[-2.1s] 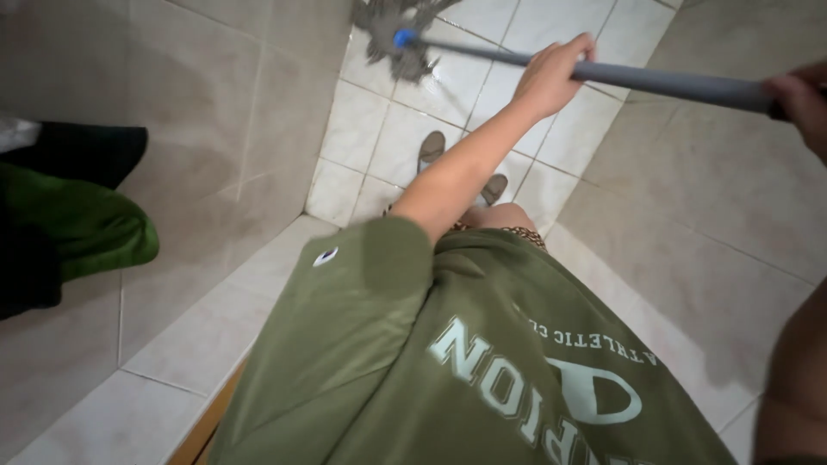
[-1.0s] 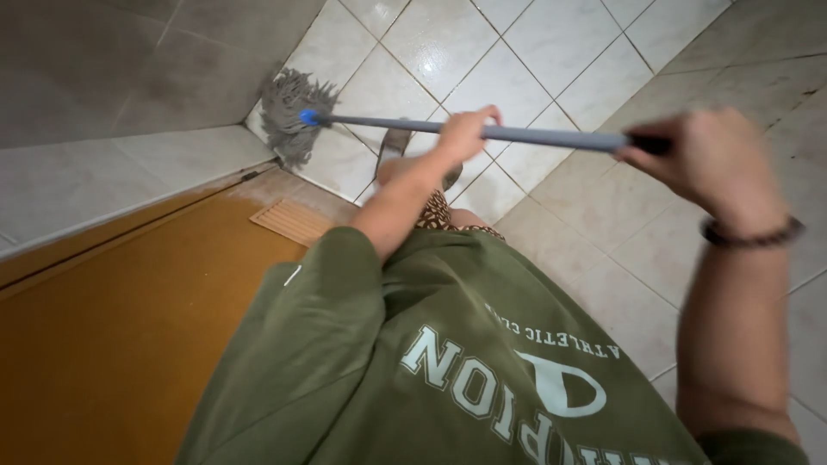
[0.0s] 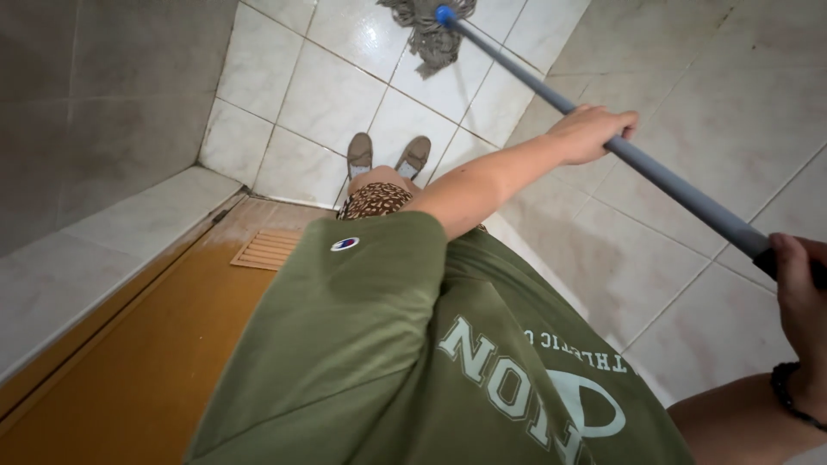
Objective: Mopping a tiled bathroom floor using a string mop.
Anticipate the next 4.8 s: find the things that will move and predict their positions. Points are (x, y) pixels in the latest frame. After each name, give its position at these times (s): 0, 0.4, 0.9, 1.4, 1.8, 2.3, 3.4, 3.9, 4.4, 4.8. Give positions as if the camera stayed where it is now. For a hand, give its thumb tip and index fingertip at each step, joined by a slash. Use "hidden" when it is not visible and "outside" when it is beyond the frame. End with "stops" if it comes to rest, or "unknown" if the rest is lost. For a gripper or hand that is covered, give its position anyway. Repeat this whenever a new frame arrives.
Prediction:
grey string mop with blue connector: (536, 85) (451, 59) (420, 71) (538, 166) (570, 190) (522, 74) (504, 79) (562, 163) (502, 20) outside
left hand: (611, 143)/(624, 136) (532, 100)/(540, 86) (490, 131)/(505, 120) (602, 243)/(629, 234) (625, 264)/(637, 264) (594, 142)/(610, 136) (551, 184)/(571, 184) (588, 233)/(603, 234) (545, 105)/(564, 97) (467, 14)/outside
right hand: (793, 253)/(779, 254) (688, 153)/(703, 156) (608, 205)/(609, 197) (725, 374)/(728, 372) (722, 394)/(737, 395) unknown

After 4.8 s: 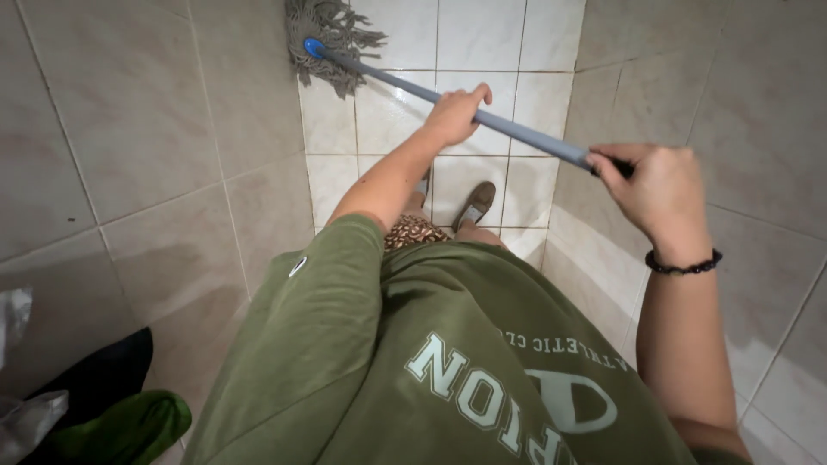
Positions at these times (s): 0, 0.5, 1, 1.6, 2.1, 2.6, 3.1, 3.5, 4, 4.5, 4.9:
grey string mop with blue connector: (407, 85) (498, 137) (607, 187) (589, 135) outside outside outside (602, 13) (607, 12) outside outside
left hand: (475, 122)/(487, 102) (557, 198)/(583, 196) (626, 273)/(651, 272) (592, 221)/(599, 226) (632, 86)/(648, 78) outside (637, 17)/(657, 8) (615, 197)/(626, 184) (611, 166)/(627, 154) outside outside
right hand: (591, 163)/(599, 151) (688, 309)/(697, 282) (690, 409)/(722, 393) (621, 337)/(644, 324) (651, 138)/(666, 105) outside (641, 72)/(660, 19) (653, 253)/(615, 234) (651, 195)/(620, 185) outside outside

